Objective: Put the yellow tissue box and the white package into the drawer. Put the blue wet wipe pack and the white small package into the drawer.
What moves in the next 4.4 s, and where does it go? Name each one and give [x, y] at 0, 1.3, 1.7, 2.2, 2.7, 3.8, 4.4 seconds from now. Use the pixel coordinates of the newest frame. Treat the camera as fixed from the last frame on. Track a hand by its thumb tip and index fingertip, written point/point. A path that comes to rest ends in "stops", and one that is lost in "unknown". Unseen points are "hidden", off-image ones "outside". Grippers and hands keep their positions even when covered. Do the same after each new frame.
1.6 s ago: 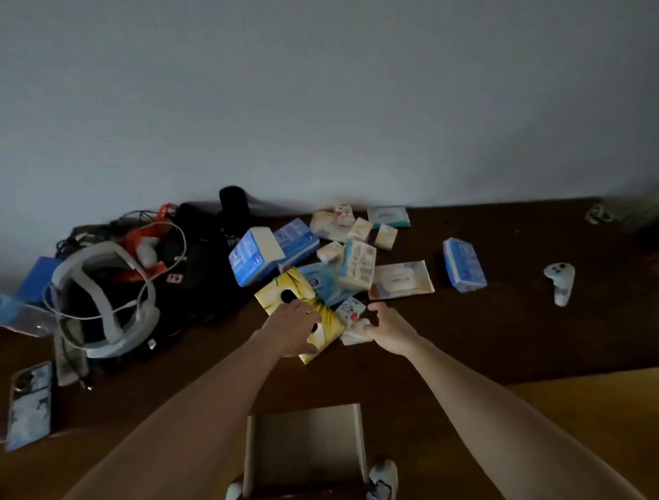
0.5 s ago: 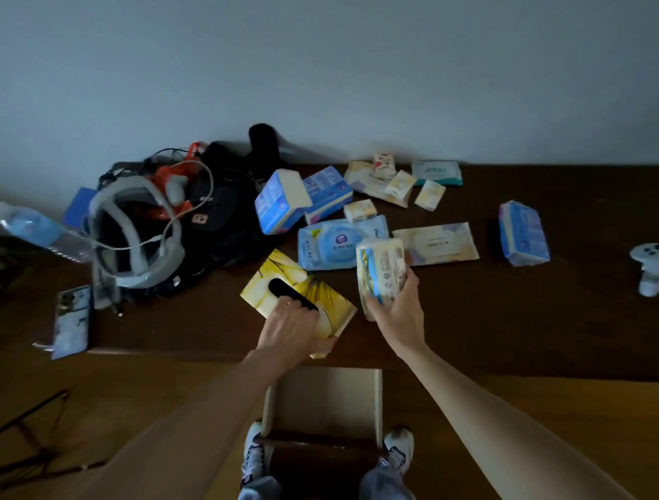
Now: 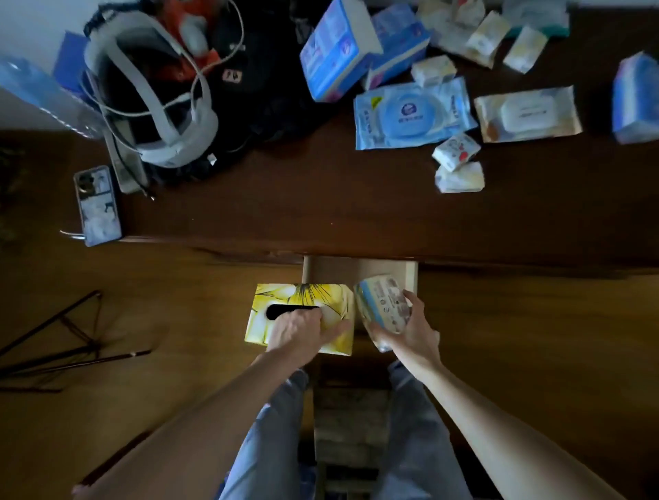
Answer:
yellow tissue box: [300, 318] [339, 314] [332, 321] stops
white soft package with blue and yellow print: [382, 307] [379, 311] [375, 317] [341, 288] [329, 282] [330, 291] [330, 291]
left hand: [349, 322]/[313, 331] [346, 315]/[349, 302] [338, 325]/[331, 319] [318, 311]/[318, 303] [309, 294]/[299, 281] [343, 282]/[346, 275] [432, 168]/[434, 131]
right hand: [366, 323]/[399, 291] [384, 305]/[385, 291] [378, 310]/[380, 301] [349, 283]/[348, 273] [340, 283]/[338, 266] [395, 286]/[390, 281] [457, 177]/[459, 156]

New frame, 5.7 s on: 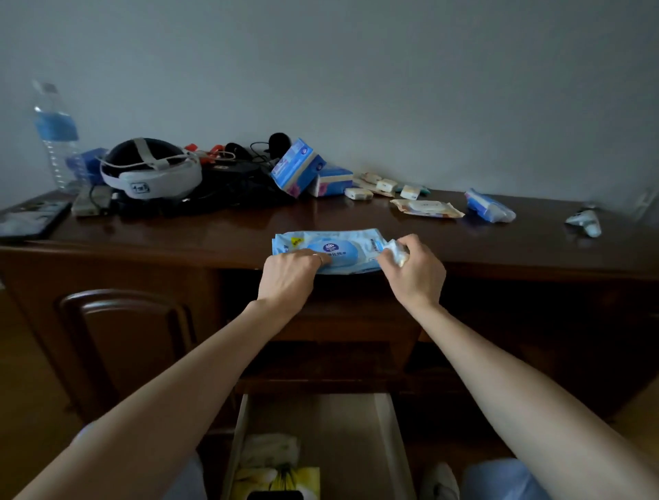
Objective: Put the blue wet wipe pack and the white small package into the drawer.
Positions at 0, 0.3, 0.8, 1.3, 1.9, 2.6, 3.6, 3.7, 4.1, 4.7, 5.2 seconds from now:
blue wet wipe pack: [329, 250] [340, 384] [305, 407] [344, 432] [366, 451] [370, 461] [360, 448] stops
pair of small white tissue packets, one red-printed: [396, 253] [400, 356] [363, 448] [391, 455] [399, 456] [384, 458] [326, 445] [346, 447] outside outside outside
left hand: [305, 268]/[327, 249] [310, 382]/[327, 369] [270, 426]/[277, 411] [321, 469]/[334, 453] [336, 460]/[325, 435] [354, 475]/[347, 472] [302, 446]/[300, 451] [296, 450]/[294, 446] [293, 476]/[294, 461] [294, 482]/[294, 461] [300, 450]/[296, 436]
right hand: [386, 248]/[396, 250] [389, 328]/[391, 339] [352, 422]/[347, 449] [375, 431]/[374, 444] [381, 424]/[378, 432] [379, 422]/[379, 440] [329, 448]/[332, 431] [348, 449]/[355, 422] outside/[336, 497] outside/[341, 498] [356, 476]/[354, 465]

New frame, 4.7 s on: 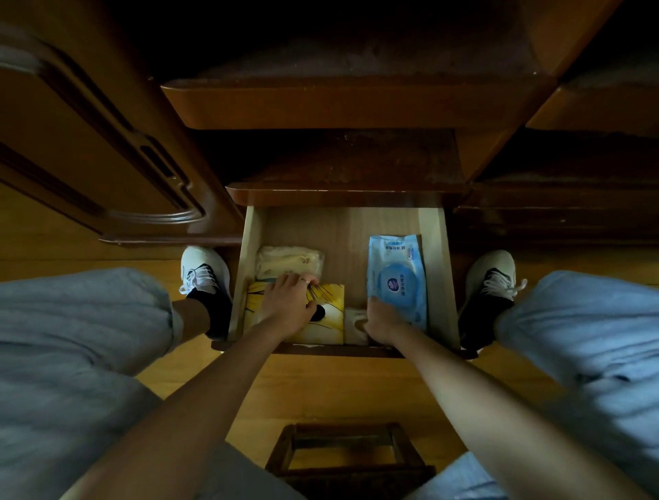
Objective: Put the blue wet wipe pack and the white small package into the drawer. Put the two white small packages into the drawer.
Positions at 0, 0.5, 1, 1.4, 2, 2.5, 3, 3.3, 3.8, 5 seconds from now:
small white tissue packet: hidden hidden outside outside outside outside [325, 230] [333, 263] [351, 287] hidden
small white tissue packet: hidden hidden outside outside outside hidden [344, 236] [347, 266] [354, 285] [353, 289]
left hand: [315, 299]/[316, 280] [316, 279]/[313, 261] outside outside outside outside [328, 212]/[346, 210] [333, 245]/[348, 261] [305, 309]/[314, 286] outside
right hand: [365, 320]/[369, 311] [388, 303]/[386, 289] outside outside outside outside [329, 280]/[349, 223] [326, 295]/[335, 234] [356, 305]/[349, 262] outside

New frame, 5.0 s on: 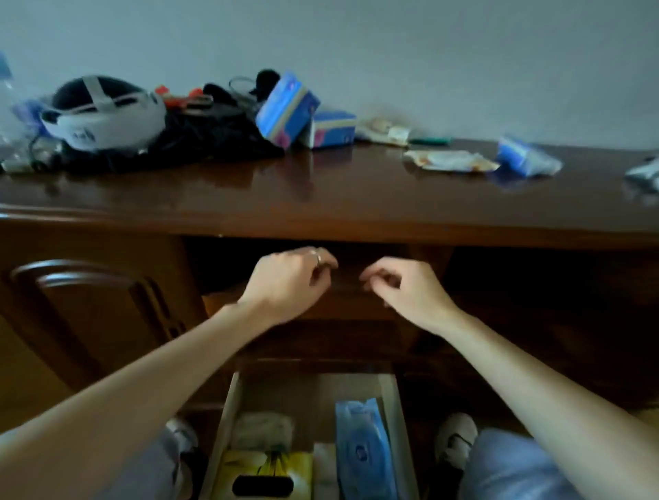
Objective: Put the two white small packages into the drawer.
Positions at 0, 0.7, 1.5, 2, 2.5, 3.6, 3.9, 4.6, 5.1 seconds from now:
small white tissue packet: [398, 133] [398, 133] [406, 159] [414, 174] [408, 177] [322, 455] [332, 460] outside outside
small white tissue packet with red print: [380, 126] [380, 126] [380, 126] [388, 137] hidden [265, 440] [270, 443] [298, 473] [331, 446]
left hand: [327, 271]/[334, 264] [387, 117]/[391, 106] [371, 169]/[368, 171] [394, 149]/[388, 143] [377, 175]/[377, 166] [272, 443]/[267, 420] [276, 449]/[274, 426] [291, 455]/[288, 449] [263, 474]/[275, 460]
right hand: [372, 278]/[360, 278] [401, 130]/[399, 118] [402, 166]/[406, 143] [406, 177]/[409, 169] [404, 180]/[413, 171] [321, 481]/[317, 427] [324, 479]/[331, 433] [303, 453]/[305, 447] [332, 440]/[336, 429]

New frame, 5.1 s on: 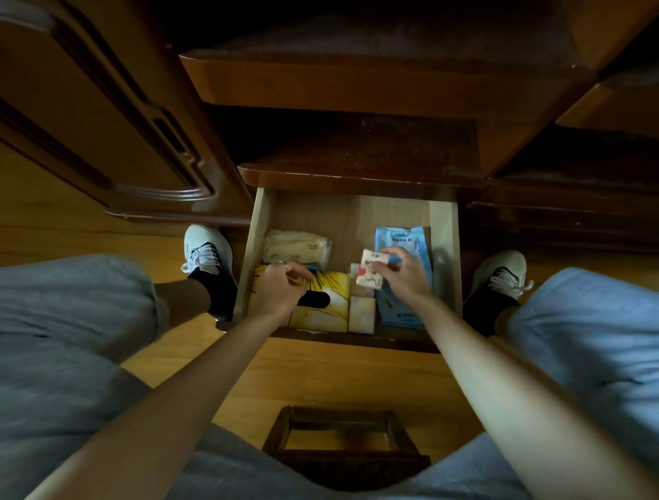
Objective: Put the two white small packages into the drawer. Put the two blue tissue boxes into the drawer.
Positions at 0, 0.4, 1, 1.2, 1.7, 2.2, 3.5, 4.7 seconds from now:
small white tissue packet with red print: [372, 269] [362, 280] stops
blue tissue box: outside outside outside outside outside outside outside [279, 285]
left hand: [299, 289]/[312, 279] [317, 297]/[319, 269] [335, 264]/[337, 240] [359, 113]/[376, 89] outside outside unknown
right hand: [373, 263]/[378, 253] [362, 279]/[368, 260] [372, 251]/[389, 218] [451, 121]/[433, 103] outside outside unknown

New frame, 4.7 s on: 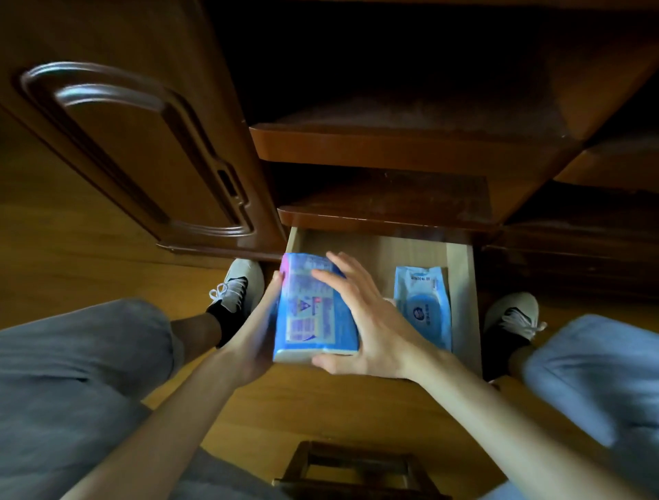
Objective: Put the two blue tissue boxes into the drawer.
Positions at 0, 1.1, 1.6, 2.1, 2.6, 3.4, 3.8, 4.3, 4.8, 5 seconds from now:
white soft package with blue and yellow print: [318, 278] [318, 278] [339, 257] [427, 287] stops
blue tissue box: hidden hidden hidden hidden [311, 330] [327, 269] [326, 268] [320, 282] [323, 277] [336, 260]
blue tissue box: [314, 308] [297, 313] [303, 311] [299, 313] [273, 303] [268, 305] [273, 307] [275, 310] stops
left hand: [288, 274]/[320, 291] [301, 304]/[254, 272] [303, 298]/[254, 259] [305, 302]/[254, 274] [265, 293]/[252, 286] [268, 288]/[238, 272] [271, 290]/[240, 273] [275, 293]/[243, 275] [276, 292]/[245, 272] [277, 292]/[248, 273]
right hand: [311, 356]/[319, 268] [330, 277]/[326, 277] [358, 257]/[363, 261] [350, 290]/[370, 278] [312, 304]/[316, 310] [327, 257]/[338, 246] [325, 263]/[327, 241] [324, 281]/[321, 259] [333, 283]/[344, 280] [350, 245]/[363, 239]

